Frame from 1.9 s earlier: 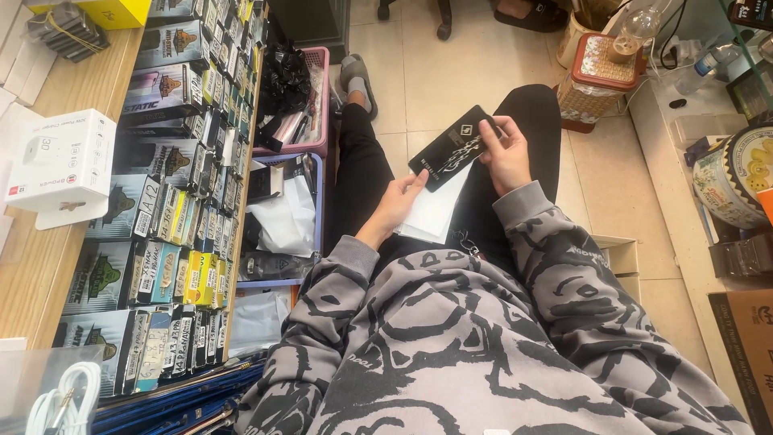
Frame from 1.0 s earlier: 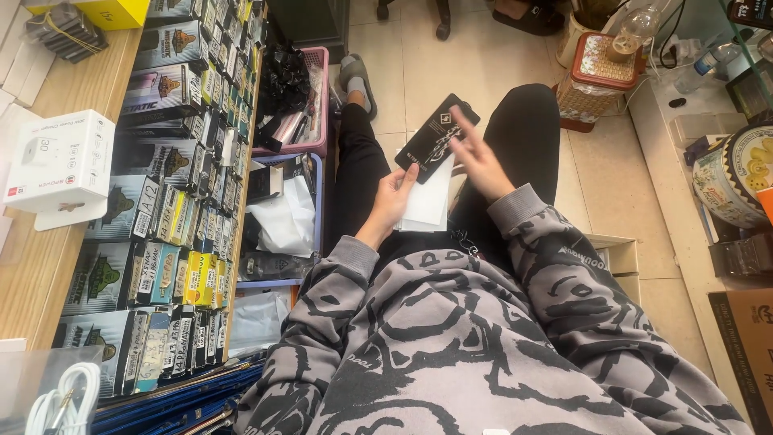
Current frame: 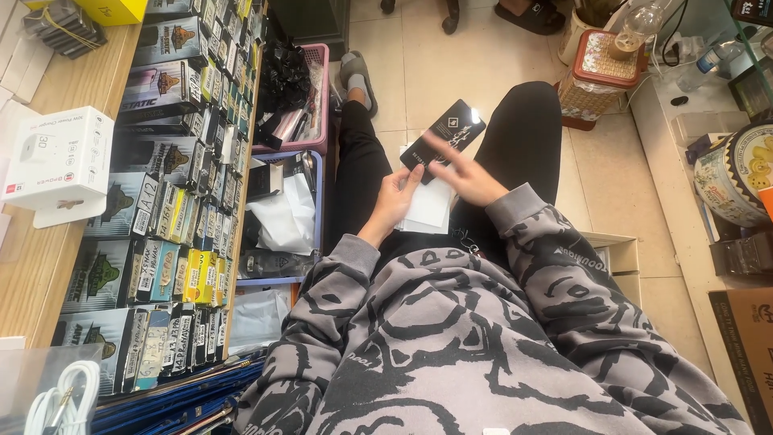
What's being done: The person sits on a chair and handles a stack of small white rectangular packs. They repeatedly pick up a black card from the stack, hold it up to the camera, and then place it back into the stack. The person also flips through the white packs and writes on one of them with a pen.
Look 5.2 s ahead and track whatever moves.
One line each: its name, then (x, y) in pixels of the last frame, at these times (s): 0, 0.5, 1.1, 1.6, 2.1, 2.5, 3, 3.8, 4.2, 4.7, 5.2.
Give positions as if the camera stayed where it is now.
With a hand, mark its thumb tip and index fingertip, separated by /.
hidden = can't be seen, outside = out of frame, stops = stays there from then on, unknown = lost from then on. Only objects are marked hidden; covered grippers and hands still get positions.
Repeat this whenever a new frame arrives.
black printed screen protector card: (443, 141) (435, 136) (432, 132) (473, 114) (478, 110) (468, 115) (494, 101) (476, 112) (462, 120) (478, 108) (476, 109)
white translucent sleeve: (430, 202) (428, 195) (428, 191) (440, 184) (443, 185) (441, 186) (437, 183) (436, 190) (432, 198) stops
stack of white packs: (423, 210) (419, 208) (419, 205) (423, 196) stops
right hand: (431, 165)/(426, 132) (457, 139)/(463, 105) (482, 124)/(493, 105) (491, 118)/(495, 121) (495, 117)/(495, 115) (480, 124)/(485, 123) (508, 111)/(510, 108) (488, 117)/(489, 115) (477, 125)/(478, 118) (492, 115)/(492, 111) (490, 118)/(489, 113)

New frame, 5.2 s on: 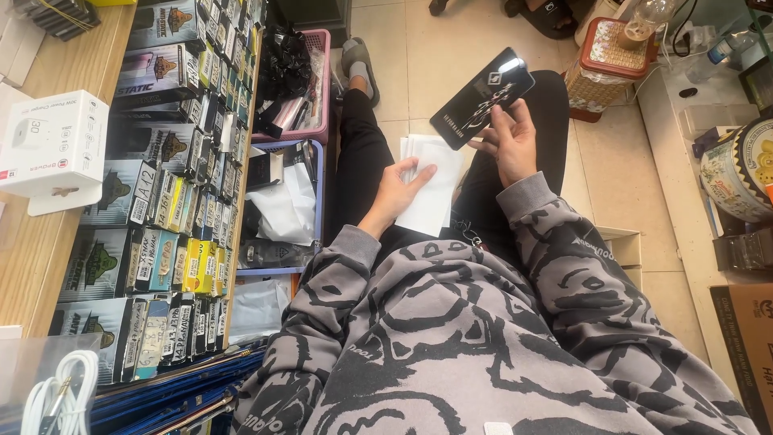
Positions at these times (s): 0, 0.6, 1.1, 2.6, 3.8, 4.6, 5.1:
black printed screen protector card: (482, 98) (454, 128) (451, 128) (449, 130) (458, 119) (449, 125) (445, 128)
right hand: (496, 107)/(495, 102) (465, 131)/(474, 103) (464, 131)/(473, 95) (464, 133)/(469, 102) (474, 128)/(479, 101) (462, 133)/(460, 115) (460, 136)/(455, 121)

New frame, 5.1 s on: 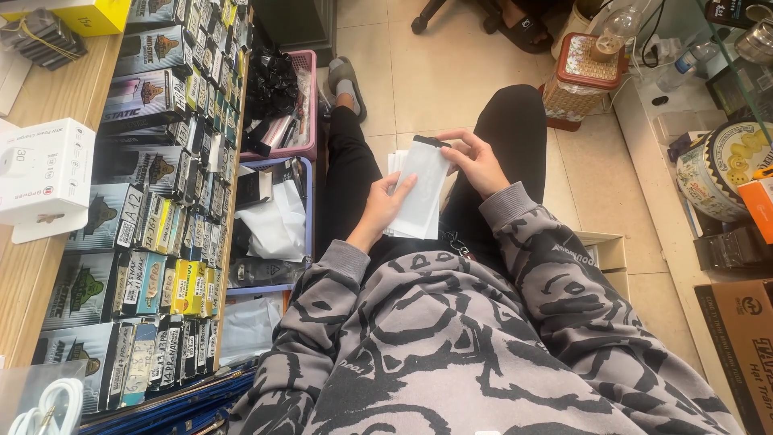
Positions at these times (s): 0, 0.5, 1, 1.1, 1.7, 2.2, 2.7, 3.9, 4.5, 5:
white translucent sleeve: (418, 190) (418, 190) (427, 177) (425, 181) (429, 176) (513, 159) (636, 257) hidden hidden hidden
left hand: (423, 174)/(417, 174) (420, 175)/(415, 174) (422, 175)/(417, 173) (423, 175)/(417, 173) (425, 175)/(420, 174) (405, 168)/(427, 181) (426, 186)/(430, 181) (428, 188)/(430, 178) (425, 190)/(427, 180) (420, 186)/(423, 175)
right hand: (443, 148)/(438, 134) (439, 151)/(434, 143) (445, 144)/(445, 134) (443, 145)/(444, 135) (440, 147)/(441, 140) (545, 142)/(550, 135) (678, 257)/(672, 258) (577, 272)/(583, 265) (601, 154)/(610, 140) (438, 145)/(439, 138)

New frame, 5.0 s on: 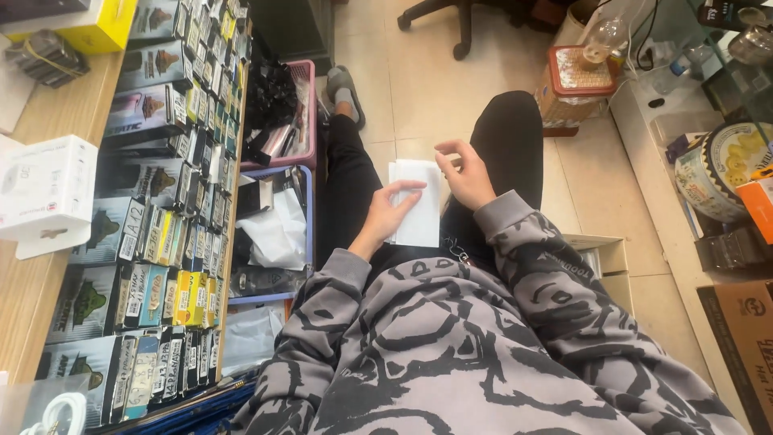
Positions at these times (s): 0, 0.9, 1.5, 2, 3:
stack of white packs: (414, 203) (406, 198) (404, 194) (410, 189) (422, 185)
left hand: (421, 193)/(424, 182) (401, 179)/(404, 159) (402, 177)/(398, 156) (397, 176)/(391, 153) (390, 179)/(380, 149)

